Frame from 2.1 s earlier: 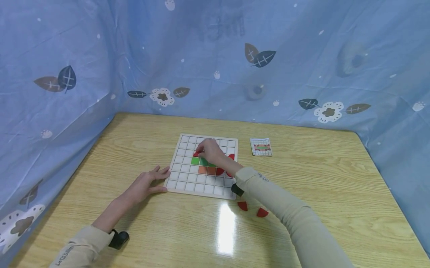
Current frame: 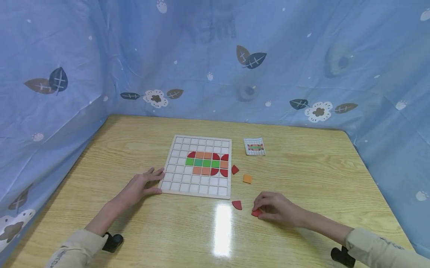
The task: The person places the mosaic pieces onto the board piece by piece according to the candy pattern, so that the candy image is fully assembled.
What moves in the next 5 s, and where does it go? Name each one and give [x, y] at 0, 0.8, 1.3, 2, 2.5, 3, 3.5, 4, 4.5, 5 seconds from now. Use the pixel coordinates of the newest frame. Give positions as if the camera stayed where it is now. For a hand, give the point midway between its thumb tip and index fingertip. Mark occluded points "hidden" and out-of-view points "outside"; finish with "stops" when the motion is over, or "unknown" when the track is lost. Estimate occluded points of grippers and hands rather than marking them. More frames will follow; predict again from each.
red quarter-circle mosaic piece: [257, 213] [241, 191] [237, 186] [208, 175] [193, 170] [189, 169] stops
right hand: [257, 216] [244, 195] [238, 190] [207, 178] [191, 172] [186, 170] [189, 169] [223, 178] [244, 203] [238, 207]

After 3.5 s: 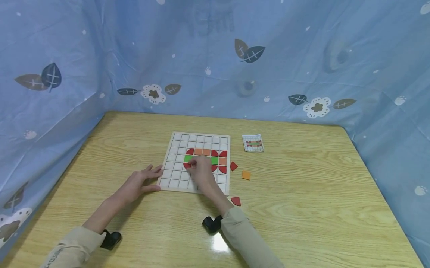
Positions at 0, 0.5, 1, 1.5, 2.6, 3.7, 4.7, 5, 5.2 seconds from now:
red quarter-circle mosaic piece: [236, 201] [236, 201] [236, 201] [236, 201] [229, 195] [187, 160] [177, 164] stops
right hand: [187, 167] [222, 175] [242, 199] [237, 204] [228, 197] [183, 168] [175, 166] [179, 160] [185, 160]

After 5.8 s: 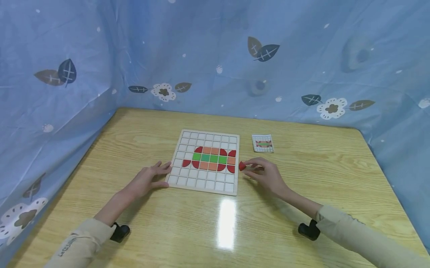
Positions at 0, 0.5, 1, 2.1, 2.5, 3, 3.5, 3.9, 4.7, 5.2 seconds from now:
orange square mosaic piece: [255, 176] [255, 176] [253, 169] [219, 151] [209, 153] [198, 155] [191, 156] stops
right hand: [246, 170] [258, 178] [256, 171] [221, 152] [211, 154] [199, 156] [190, 157] [189, 156] [189, 155] [216, 150]

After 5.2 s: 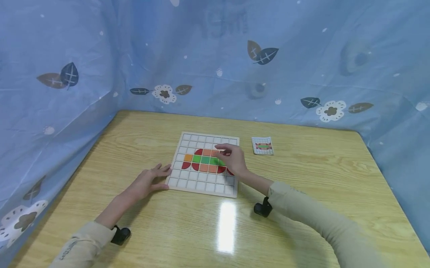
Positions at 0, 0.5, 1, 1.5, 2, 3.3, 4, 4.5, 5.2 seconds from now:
red quarter-circle mosaic piece: [242, 168] [242, 168] [242, 169] [244, 172] [243, 175] [249, 174] [224, 154] [201, 150] [191, 148]
right hand: [216, 152] [245, 170] [246, 170] [248, 168] [245, 175] [248, 177] [224, 157] [201, 151] [190, 151]

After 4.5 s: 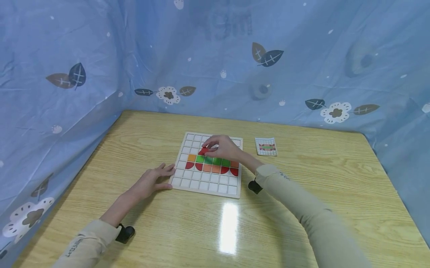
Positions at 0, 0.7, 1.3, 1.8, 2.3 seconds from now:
red quarter-circle mosaic piece: [205, 150] [195, 149] stops
right hand: [204, 152] [193, 151] [193, 153] [193, 150] [227, 139]

